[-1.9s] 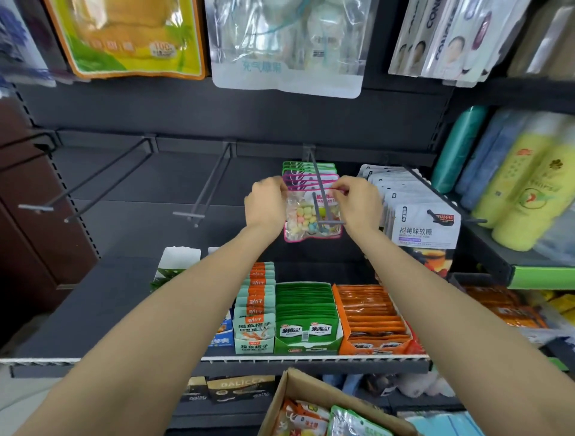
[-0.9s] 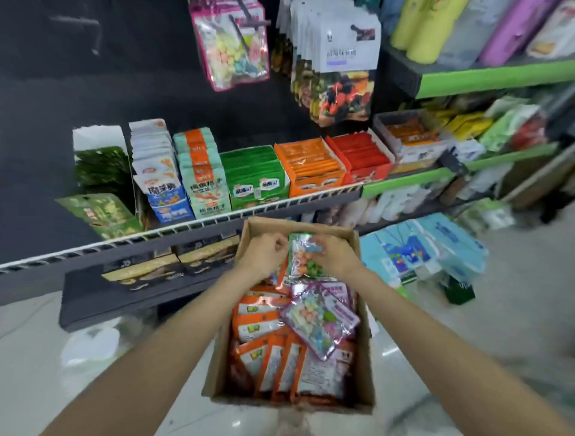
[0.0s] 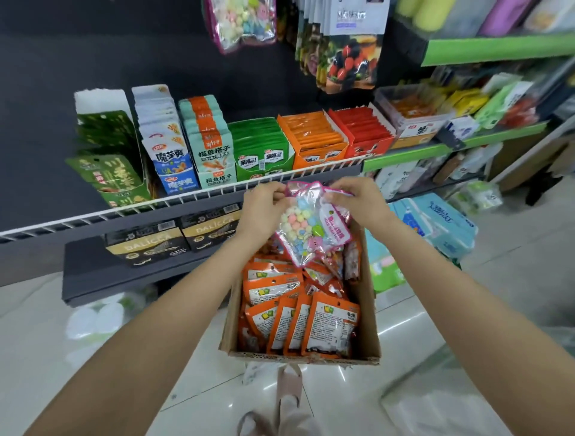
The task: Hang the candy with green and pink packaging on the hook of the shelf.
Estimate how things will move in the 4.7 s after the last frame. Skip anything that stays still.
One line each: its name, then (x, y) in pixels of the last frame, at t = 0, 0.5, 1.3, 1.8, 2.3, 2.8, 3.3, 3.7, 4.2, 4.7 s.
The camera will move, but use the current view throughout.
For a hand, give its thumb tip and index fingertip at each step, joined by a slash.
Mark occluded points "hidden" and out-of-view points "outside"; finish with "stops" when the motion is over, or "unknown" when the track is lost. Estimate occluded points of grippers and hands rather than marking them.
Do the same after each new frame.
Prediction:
pink-edged candy bag: (314, 225) (310, 99) (270, 22) outside outside outside hidden hidden hidden hidden
pink-edged candy bag: (299, 200) (243, 113) (208, 59) (212, 57) (251, 81) (250, 73) (241, 56) (238, 52) (239, 30) (239, 30)
left hand: (292, 195)/(290, 189) (223, 70)/(232, 70) outside outside (221, 13)/(225, 12) (215, 26)/(227, 29) (210, 19)/(221, 19) (215, 8)/(203, 4) (284, 178)/(286, 171) (300, 226)/(293, 224)
right hand: (324, 193)/(325, 195) (321, 84)/(320, 82) outside outside (274, 19)/(273, 26) outside outside outside (317, 178)/(309, 171) (321, 233)/(332, 219)

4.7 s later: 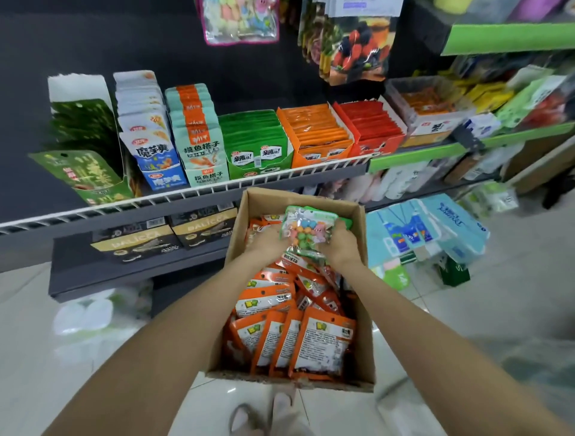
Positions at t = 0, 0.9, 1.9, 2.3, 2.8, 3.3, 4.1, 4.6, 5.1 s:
green-edged bag of candy balls: (308, 232) (262, 221) (235, 71) (172, 6) (177, 4) (202, 38) (257, 51) (252, 41) (243, 19)
green-edged bag of candy balls: (342, 223) (310, 225) (292, 90) (247, 19) (252, 21) outside outside outside hidden
left hand: (295, 234)/(288, 230) (243, 216)/(243, 204) (203, 54)/(223, 27) outside outside (165, 11)/outside (231, 24)/outside (236, 22)/outside (235, 38)/outside
right hand: (319, 242)/(332, 227) (330, 220)/(324, 220) (287, 40)/(288, 42) outside outside outside (269, 6)/outside (265, 2)/outside (272, 19)/outside

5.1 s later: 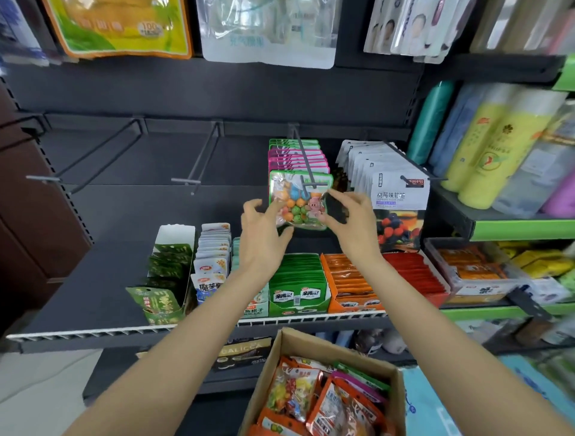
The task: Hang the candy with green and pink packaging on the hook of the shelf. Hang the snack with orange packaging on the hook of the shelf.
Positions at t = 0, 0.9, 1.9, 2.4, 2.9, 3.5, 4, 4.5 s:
green candy bag with printed label: (363, 376) (344, 374) (355, 328) (327, 289) (305, 235) (305, 223) (306, 224) (300, 206)
orange-edged bag of yellow sweets: hidden hidden (303, 334) (278, 301) (258, 253) (251, 242) (257, 254) (255, 240)
left hand: (289, 228)/(282, 203) (304, 373)/(310, 357) (295, 300)/(296, 301) (304, 258)/(304, 237) (275, 194)/(272, 198) (256, 192)/(254, 193) (274, 207)/(275, 205) (266, 193)/(260, 199)
right hand: (318, 218)/(328, 191) (368, 380)/(356, 365) (378, 312)/(370, 311) (325, 256)/(320, 255) (314, 201)/(313, 201) (316, 190)/(315, 192) (315, 193)/(320, 201) (318, 184)/(320, 173)

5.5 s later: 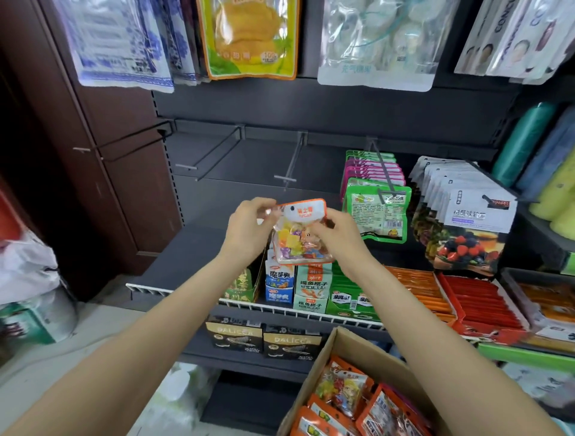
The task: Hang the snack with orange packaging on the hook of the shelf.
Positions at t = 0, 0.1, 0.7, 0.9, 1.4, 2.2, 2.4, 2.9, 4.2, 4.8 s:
orange-edged bag of yellow sweets: (301, 232) (291, 229) (287, 215) (287, 215) (301, 175) (300, 158) stops
orange-edged bag of mixed sweets: hidden hidden hidden hidden hidden hidden hidden hidden (397, 388) (297, 267)
orange-edged bag of red and green sweets: hidden hidden hidden hidden hidden hidden hidden hidden (350, 374) (262, 265)
left hand: (277, 210)/(274, 200) (272, 210)/(265, 193) (268, 194)/(262, 177) (268, 194)/(262, 177) (277, 168)/(282, 150) (293, 220)/(298, 216) (318, 295)/(322, 292) outside/(353, 401) (356, 331)/(352, 334) (281, 222)/(285, 224)
right hand: (307, 224)/(298, 217) (301, 223)/(294, 213) (300, 209)/(294, 184) (302, 209)/(295, 185) (297, 179)/(303, 156) (310, 233)/(304, 224) (341, 312)/(332, 308) outside/(390, 403) (410, 359)/(418, 366) (301, 238)/(309, 237)

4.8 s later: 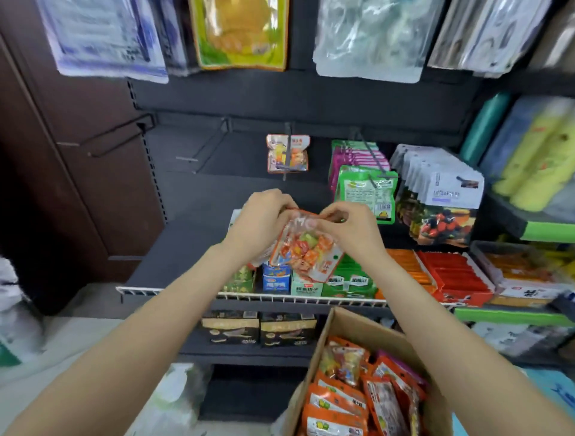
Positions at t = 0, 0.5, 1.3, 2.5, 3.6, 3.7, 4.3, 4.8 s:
orange-edged bag of mixed sweets: (307, 247) (278, 201) (286, 199) (284, 158) stops
orange-edged bag of red and green sweets: (272, 249) (225, 231) (235, 217) (285, 212) (262, 211) (250, 210) (206, 198) (205, 198)
left hand: (288, 207)/(291, 209) (234, 196)/(236, 184) (237, 176)/(238, 180) (260, 184)/(259, 183) (242, 170)/(237, 180) (228, 170)/(224, 181) (171, 161)/(173, 171) (171, 158)/(171, 170)
right hand: (308, 220)/(315, 220) (285, 188)/(287, 193) (288, 172)/(288, 169) (280, 192)/(273, 191) (272, 185)/(266, 187) (257, 183)/(254, 188) (206, 167)/(207, 174) (205, 167)/(202, 173)

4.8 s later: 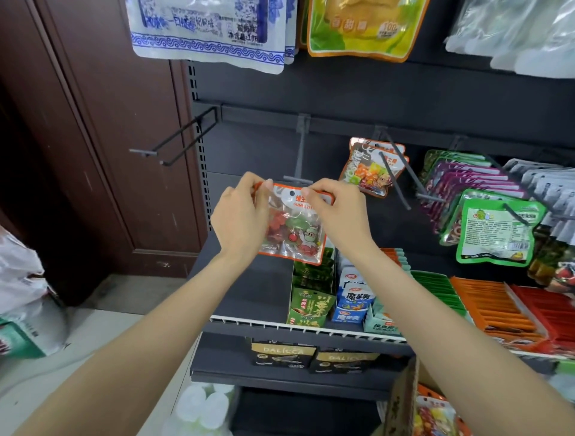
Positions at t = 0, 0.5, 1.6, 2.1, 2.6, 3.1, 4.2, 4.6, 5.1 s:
orange-edged bag of red and green sweets: (293, 223) (301, 182) (295, 156) stops
orange-edged bag of colourful sweets: hidden hidden hidden hidden outside (478, 411) (351, 246) (347, 263) (370, 249)
orange-edged bag of red sweets: hidden hidden hidden hidden outside (535, 393) (393, 256) (412, 262) (438, 264)
left hand: (265, 175)/(259, 187) (270, 156)/(275, 156) (312, 238)/(314, 232) (465, 435)/(461, 419) outside (475, 370)/(466, 368) (340, 219)/(352, 217) (362, 221)/(353, 223) (390, 210)/(384, 217)
right hand: (307, 188)/(301, 196) (322, 160)/(312, 151) (340, 250)/(331, 237) outside/(485, 426) outside (548, 381)/(541, 379) (403, 225)/(396, 224) (412, 224)/(405, 221) (450, 222)/(441, 223)

